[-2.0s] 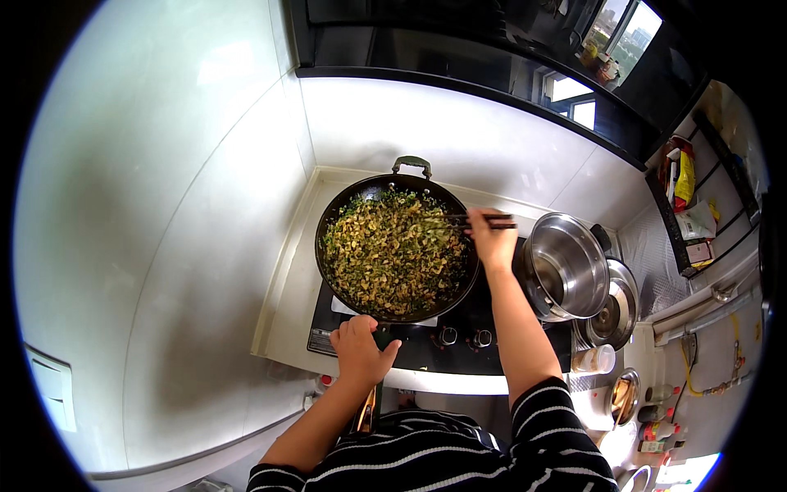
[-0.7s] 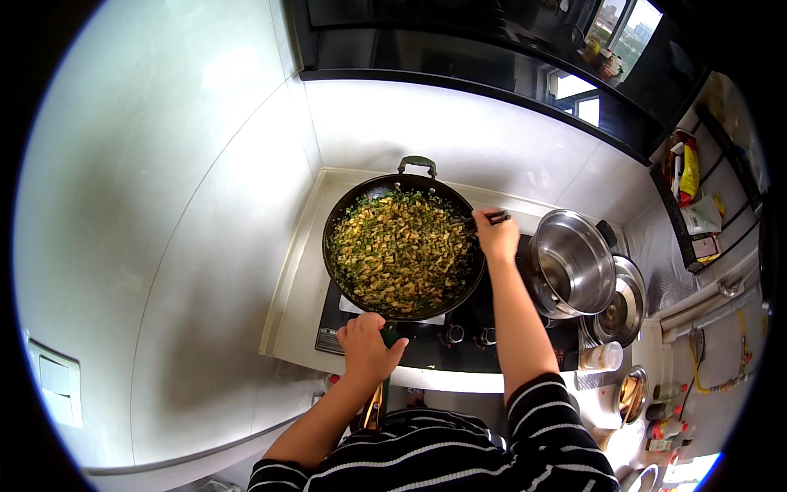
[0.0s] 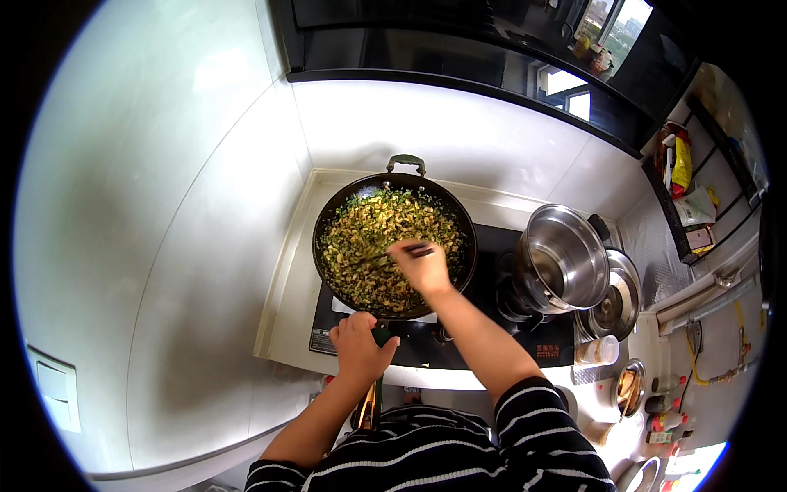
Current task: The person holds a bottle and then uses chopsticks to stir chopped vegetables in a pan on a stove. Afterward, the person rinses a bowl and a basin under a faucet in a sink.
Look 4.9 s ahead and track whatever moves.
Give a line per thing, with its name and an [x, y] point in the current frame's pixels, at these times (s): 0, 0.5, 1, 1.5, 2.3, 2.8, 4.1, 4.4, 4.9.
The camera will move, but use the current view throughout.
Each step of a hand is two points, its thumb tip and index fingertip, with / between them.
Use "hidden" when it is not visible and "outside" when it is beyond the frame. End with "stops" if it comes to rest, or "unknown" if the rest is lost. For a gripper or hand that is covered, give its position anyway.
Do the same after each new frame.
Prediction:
dark wooden chopsticks: [401, 253] [486, 228] [431, 261] [472, 220] [404, 265] [430, 298] [417, 309] [457, 260] [434, 294]
left hand: [393, 342]/[373, 322] [395, 341]/[375, 322] [393, 341]/[374, 322] [393, 341]/[373, 322] [394, 341]/[374, 321] [392, 337]/[372, 320] [374, 329]/[364, 320] [382, 340]/[373, 329] [385, 343]/[376, 333]
right hand: [393, 250]/[395, 249] [472, 224]/[477, 229] [404, 260]/[404, 261] [466, 210]/[468, 212] [389, 262]/[389, 262] [416, 294]/[418, 291] [402, 304]/[400, 294] [455, 259]/[455, 254] [418, 291]/[416, 285]

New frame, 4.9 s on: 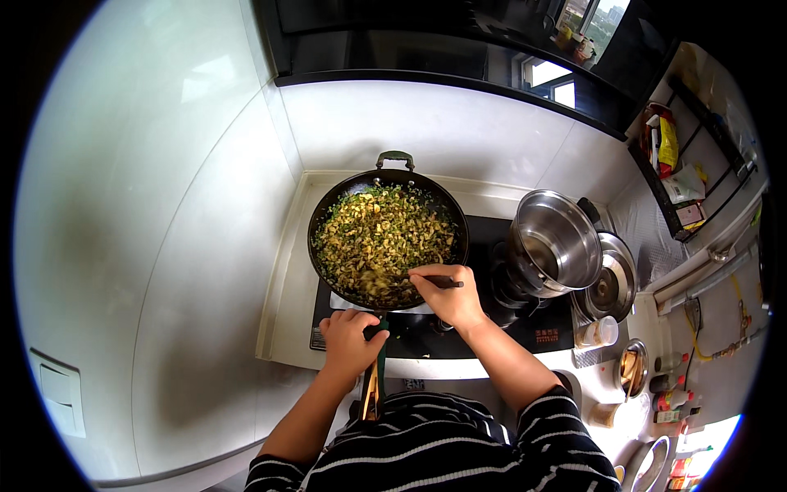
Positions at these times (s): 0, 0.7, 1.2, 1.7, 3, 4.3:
dark wooden chopsticks: [430, 282] [442, 217] [405, 312] [473, 268] hidden hidden
left hand: [385, 334]/[376, 325] [385, 334]/[378, 326] [377, 331]/[369, 323] [396, 307]/[399, 298] [611, 473]/[614, 468] [608, 476]/[610, 472]
right hand: [414, 280]/[411, 274] [442, 214]/[446, 211] [395, 305]/[397, 300] [499, 344]/[491, 304] outside/[611, 488] [615, 485]/[612, 476]

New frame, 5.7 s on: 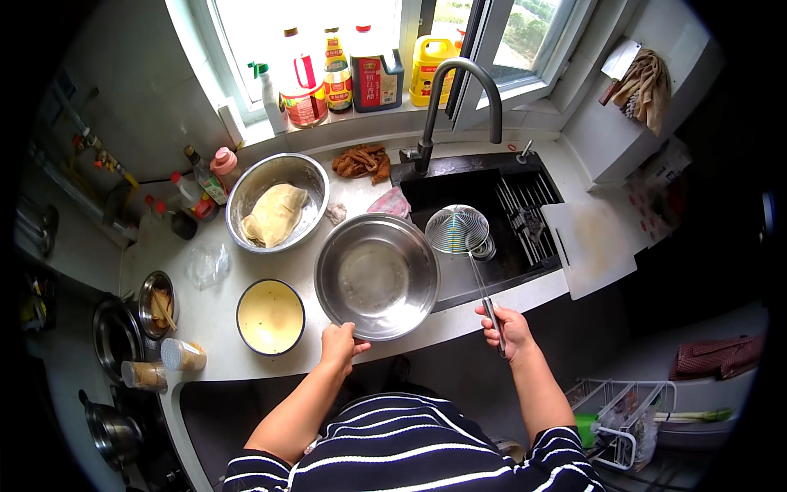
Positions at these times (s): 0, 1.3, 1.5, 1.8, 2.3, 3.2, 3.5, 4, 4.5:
empty stainless steel basin: [376, 277] [377, 284] [378, 287] [378, 282] [378, 282] [378, 282] [378, 282] [397, 269] [490, 227]
wire skimmer ladle: [466, 248] [428, 235] [392, 236] [398, 197] [153, 289] [168, 304] [175, 306] stops
left hand: [351, 323]/[359, 327] [356, 326]/[361, 329] [355, 331]/[357, 335] [331, 346]/[329, 340] [240, 362]/[245, 355] [238, 352]/[244, 349] [285, 325]/[292, 317] [374, 316]/[382, 319] [414, 195]/[418, 173]
right hand: [495, 302]/[479, 310] [490, 292]/[494, 287] [473, 284]/[474, 278] [441, 271]/[443, 258] [200, 307]/[191, 293] [199, 311]/[191, 286] [321, 283]/[327, 250] [445, 290]/[439, 291] [513, 260]/[514, 251]

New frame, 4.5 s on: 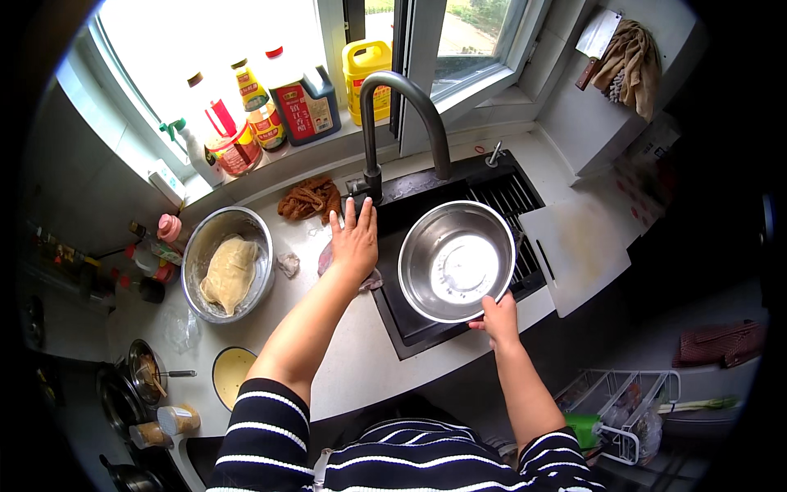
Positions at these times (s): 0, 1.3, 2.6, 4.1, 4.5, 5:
empty stainless steel basin: [456, 262] [435, 245] [412, 245] [438, 250] [443, 267] [443, 273]
left hand: [367, 236]/[368, 208] [334, 197]/[325, 200] [386, 292]/[387, 283] [390, 272]/[385, 252] [388, 274]/[387, 252] [387, 284]/[382, 264]
right hand: [485, 299]/[488, 284] [472, 273]/[466, 265] [417, 309]/[403, 284] [487, 241]/[485, 226] [485, 250]/[482, 232] [485, 254]/[483, 234]

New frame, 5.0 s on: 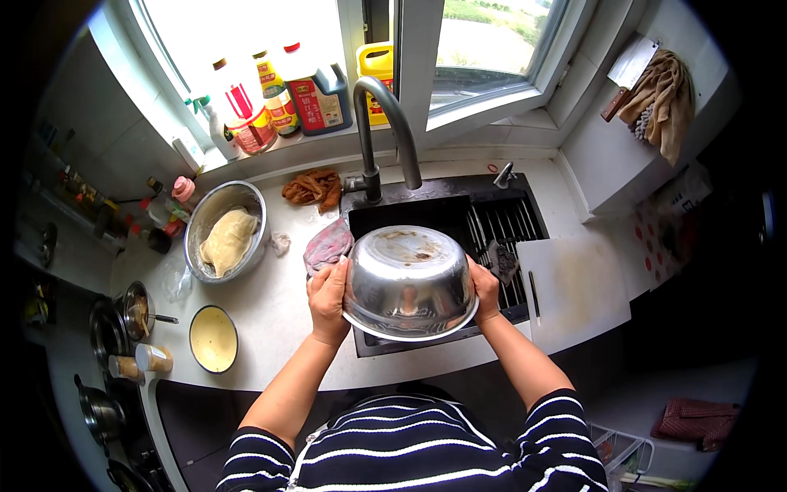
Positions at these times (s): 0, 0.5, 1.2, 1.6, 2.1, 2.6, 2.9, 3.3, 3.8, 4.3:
empty stainless steel basin: [409, 282] [422, 296] [447, 280] [446, 281] [447, 288] [435, 273] [404, 268] [377, 262] [345, 248] [444, 299]
left hand: [349, 280]/[346, 259] [356, 295]/[339, 271] [387, 281]/[388, 254] [383, 281]/[383, 253] [382, 284]/[384, 256] [378, 286]/[378, 260] [357, 300]/[358, 296] [337, 306]/[342, 305] [305, 295]/[296, 279] [351, 289]/[329, 253]
right hand: [462, 273]/[463, 252] [492, 274]/[499, 252] [501, 274]/[502, 256] [502, 272]/[503, 252] [502, 270]/[501, 253] [481, 273]/[480, 263] [463, 261]/[470, 246] [393, 271]/[387, 262] [413, 277]/[415, 265] [518, 252]/[521, 225]

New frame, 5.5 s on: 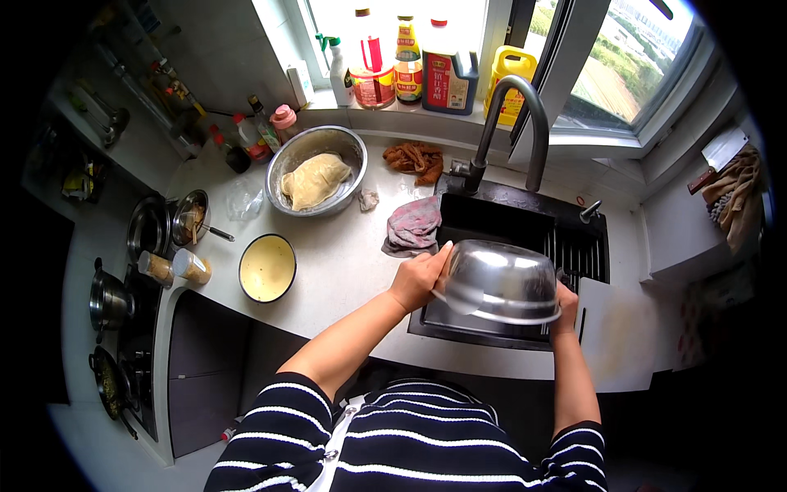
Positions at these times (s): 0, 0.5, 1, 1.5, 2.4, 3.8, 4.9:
empty stainless steel basin: [498, 283] [456, 267] [369, 279] [379, 286] [357, 280] stops
yellow enamel bowl: [267, 268] [267, 268] [267, 268] [267, 267] [485, 259] [424, 259] [433, 261]
left hand: [443, 270]/[450, 241] [394, 282]/[393, 265] [334, 317]/[340, 322] [281, 296]/[288, 298] [445, 274]/[428, 254] [349, 273]/[341, 265] [365, 275]/[350, 268]
right hand: [546, 285]/[545, 273] [507, 264]/[511, 272] [412, 258]/[420, 267] [412, 264]/[419, 266] [516, 290]/[519, 274] [466, 277]/[472, 256] [471, 282]/[477, 260]

